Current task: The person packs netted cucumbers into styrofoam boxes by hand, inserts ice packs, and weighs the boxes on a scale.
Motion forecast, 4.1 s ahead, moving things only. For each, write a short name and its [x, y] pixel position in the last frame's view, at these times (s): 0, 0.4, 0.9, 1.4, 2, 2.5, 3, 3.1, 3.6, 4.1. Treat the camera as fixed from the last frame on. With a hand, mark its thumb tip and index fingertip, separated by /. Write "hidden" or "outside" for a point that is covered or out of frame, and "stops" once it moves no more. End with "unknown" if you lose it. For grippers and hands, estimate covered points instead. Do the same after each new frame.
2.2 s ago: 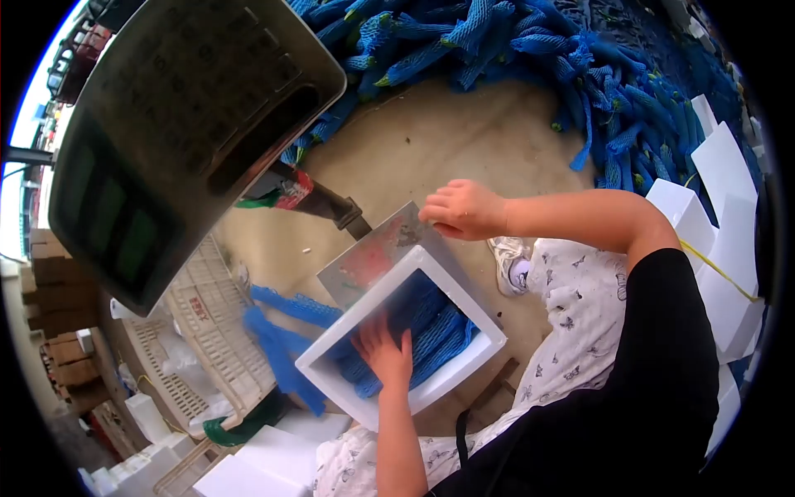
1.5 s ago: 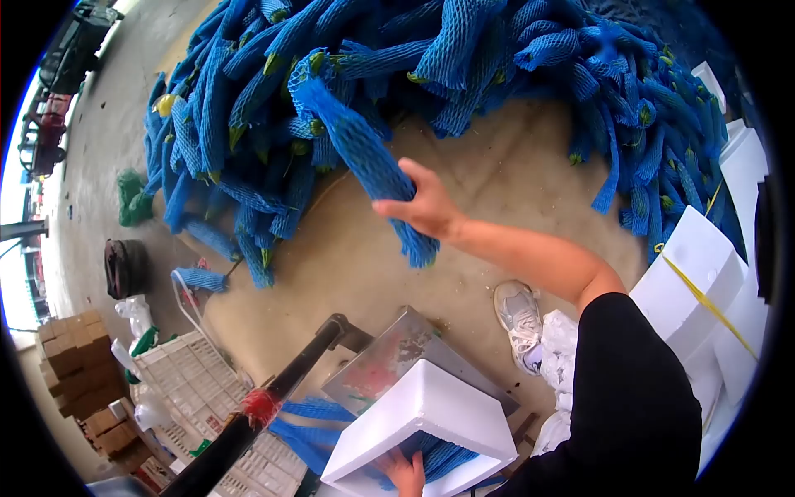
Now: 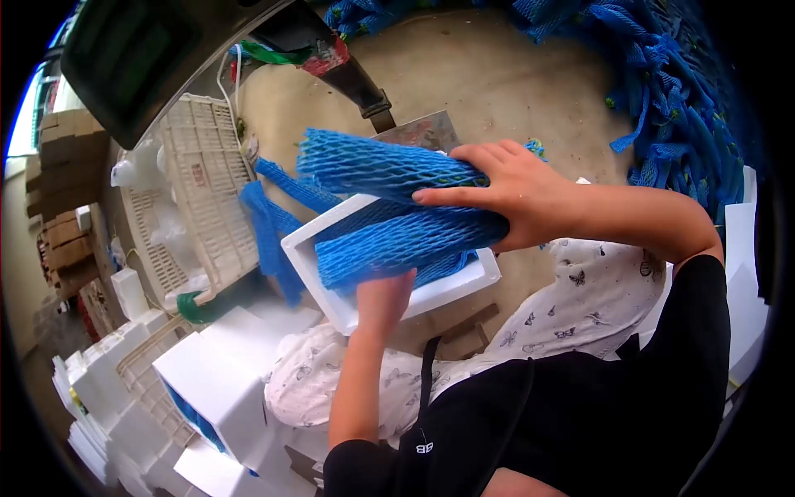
cucumber in blue net: [407, 245] [419, 273] [416, 273] [396, 288] stops
cucumber in blue net: [388, 168] [353, 251] [383, 249] [386, 241] stops
cucumber in blue net: hidden hidden hidden hidden [672, 150] [672, 150] [678, 153] [679, 136] [631, 166] [568, 172]
cucumber in blue net: hidden hidden hidden hidden hidden hidden hidden hidden [632, 150] [565, 154]
left hand: [413, 284]/[405, 268] [377, 296]/[363, 274] [375, 300]/[353, 275] [304, 326]/[306, 341] [414, 287]/[401, 269] [421, 290]/[399, 270] [416, 291]/[391, 270] [416, 289]/[392, 268] [421, 286]/[401, 267] [423, 286]/[407, 266]
right hand: [485, 227]/[423, 199] [405, 274]/[368, 259] [386, 235]/[390, 231] [418, 323]/[406, 320] [611, 182]/[610, 165] [638, 170]/[652, 180] [661, 163]/[655, 166] [668, 138]/[662, 148] [607, 205]/[619, 203] [569, 197]/[591, 167]

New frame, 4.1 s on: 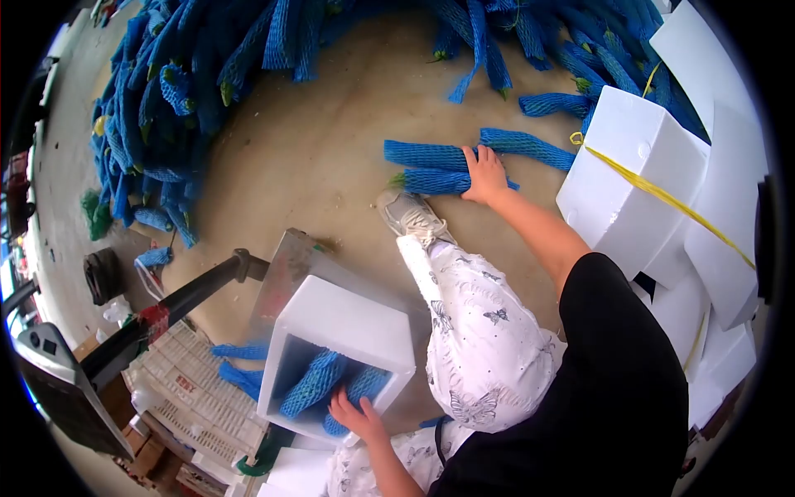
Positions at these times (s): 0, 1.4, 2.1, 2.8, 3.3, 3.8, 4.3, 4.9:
cucumber in blue net: [441, 183] [302, 475] [302, 475] [344, 384] [350, 385] [347, 383] [333, 404] [329, 408]
cucumber in blue net: [432, 155] [286, 444] [307, 402] [451, 122] stops
cucumber in blue net: hidden hidden hidden hidden [521, 27] [484, 152] [291, 393] [294, 376]
left hand: [363, 397]/[342, 388] [302, 492]/[294, 493] [313, 478]/[308, 479] [314, 384]/[293, 377] [311, 382]/[292, 385] [315, 385]/[299, 380] [338, 414]/[308, 407] [320, 477]/[308, 475]
right hand: [467, 195]/[467, 147] [349, 468]/[330, 478] [327, 405]/[296, 402] [483, 136]/[507, 111] [498, 45]/[516, 51] [481, 194]/[488, 171] [309, 397]/[275, 399] [427, 440]/[416, 434]

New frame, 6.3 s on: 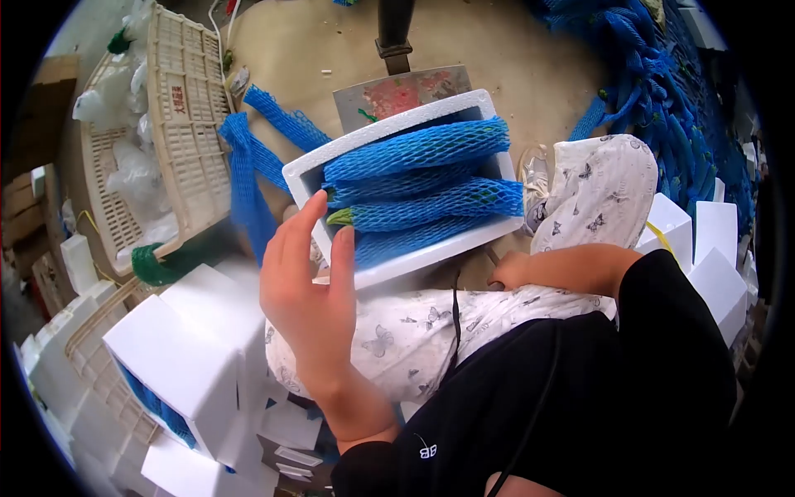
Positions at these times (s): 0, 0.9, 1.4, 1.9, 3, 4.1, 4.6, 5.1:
cucumber in blue net: [410, 241] [440, 234] [612, 58] [611, 112] hidden hidden hidden hidden
cucumber in blue net: [429, 206] [429, 206] [453, 220] [425, 237] stops
cucumber in blue net with exposed tip: hidden hidden hidden hidden [622, 83] [570, 106] stops
cucumber in blue net: hidden hidden hidden hidden hidden hidden [608, 84] [542, 44]
left hand: [334, 227]/[314, 196] [421, 249]/[385, 245] [432, 242]/[427, 242] [441, 246]/[421, 255] [450, 252]/[436, 242] [427, 262]/[419, 268] [416, 267]/[401, 270] [448, 262]/[442, 247]
right hand: [497, 299]/[491, 290] [490, 239]/[480, 218] [634, 119]/[640, 94] [620, 97]/[635, 87] [638, 123]/[629, 101] [579, 85]/[582, 84] [606, 76]/[616, 78] [597, 93]/[591, 49]

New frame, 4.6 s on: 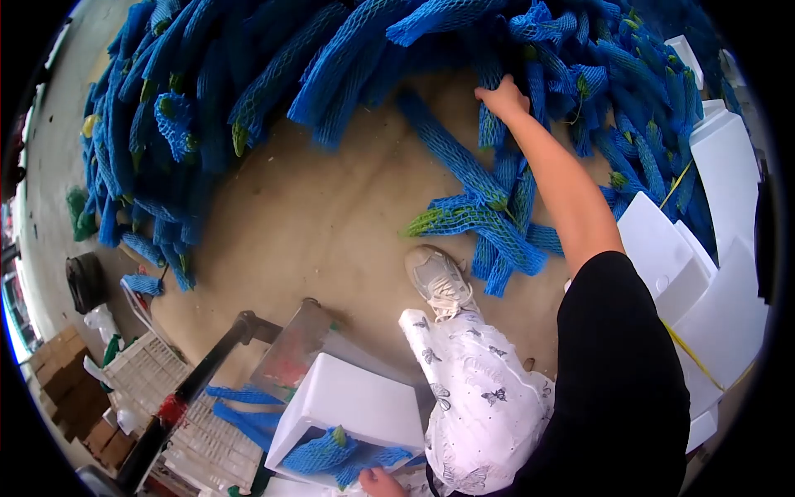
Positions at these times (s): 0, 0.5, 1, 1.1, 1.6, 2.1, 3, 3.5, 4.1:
cucumber in blue net: [373, 462] [373, 462] [373, 462] [373, 462] [373, 462] [362, 461] [361, 474] stops
cucumber in blue net: [318, 452] [318, 452] [318, 452] [318, 452] [318, 452] [318, 452] [318, 452] [318, 452] [299, 453]
cucumber in blue net: [492, 97] [282, 409] [336, 486] [337, 483] [337, 483] [337, 483] [335, 478] [340, 472] [338, 470]
left hand: [375, 469]/[370, 470] [379, 482]/[369, 478] outside outside outside [355, 483]/[340, 483] [363, 479]/[340, 482] [323, 478]/[310, 479] [302, 461]/[293, 462]
right hand: [479, 100]/[496, 81] [355, 462]/[302, 445] outside outside outside [399, 460]/[383, 458] [355, 471]/[332, 471] [363, 453]/[348, 453] [320, 454]/[308, 455]

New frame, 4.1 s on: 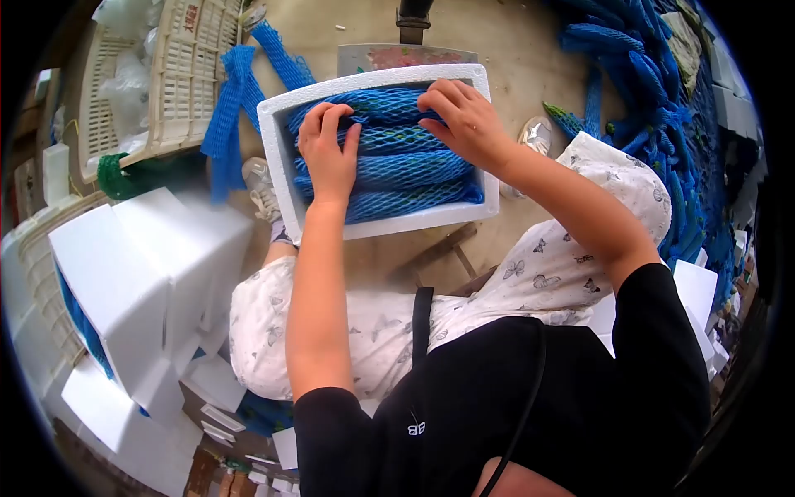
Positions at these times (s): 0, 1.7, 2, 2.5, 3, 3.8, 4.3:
white styrofoam box: [379, 153] [132, 308] [103, 309] [68, 309] [68, 309] hidden hidden
white styrofoam box: hidden outside outside [227, 474] [341, 200] [386, 167] [408, 139]
plastic-wrapped ice pack: hidden hidden hidden hidden [67, 117] [140, 79] [224, 45]
left hand: [355, 124]/[350, 111] [149, 471]/[143, 482] [374, 388]/[359, 402] [340, 475]/[314, 471] [300, 148]/[291, 122] [142, 77]/[150, 87] [200, 156]/[166, 87]
right hand: [416, 125]/[414, 109] [37, 357]/[34, 317] [412, 169]/[396, 150] [348, 337]/[308, 301] [515, 149]/[509, 104] [491, 132]/[514, 107] [472, 98]/[489, 85]

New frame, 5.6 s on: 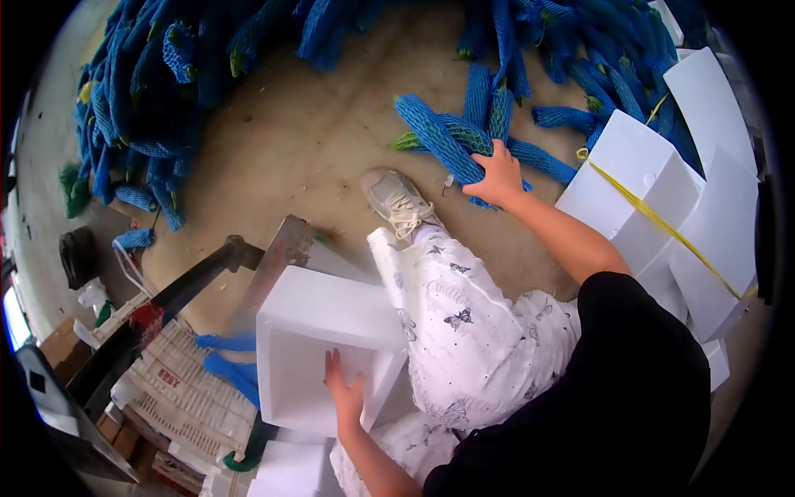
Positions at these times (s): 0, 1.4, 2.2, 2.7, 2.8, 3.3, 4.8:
cucumber in blue net with exposed tip: [457, 133] [301, 353] [291, 352] stops
cucumber in blue net: [442, 142] [498, 232] [498, 232] [498, 232] [498, 232] [498, 232] hidden
cucumber in blue net: [542, 160] [532, 153] [464, 139] [305, 375] [301, 388] [267, 407] [309, 464]
cucumber in blue net: [564, 118] [564, 118] [564, 118] [563, 117] [562, 117] [561, 116] [256, 148]
left hand: [362, 376]/[334, 353] [334, 342]/[314, 337] [318, 339]/[314, 334] [323, 392]/[306, 388] [326, 385]/[301, 378] [309, 392]/[301, 393] [346, 426]/[338, 420]
right hand: [468, 190]/[472, 159] [542, 169]/[546, 146] [471, 169]/[469, 155] [336, 352]/[320, 344] [333, 356]/[316, 348] [556, 123]/[559, 102] [310, 123]/[283, 113]

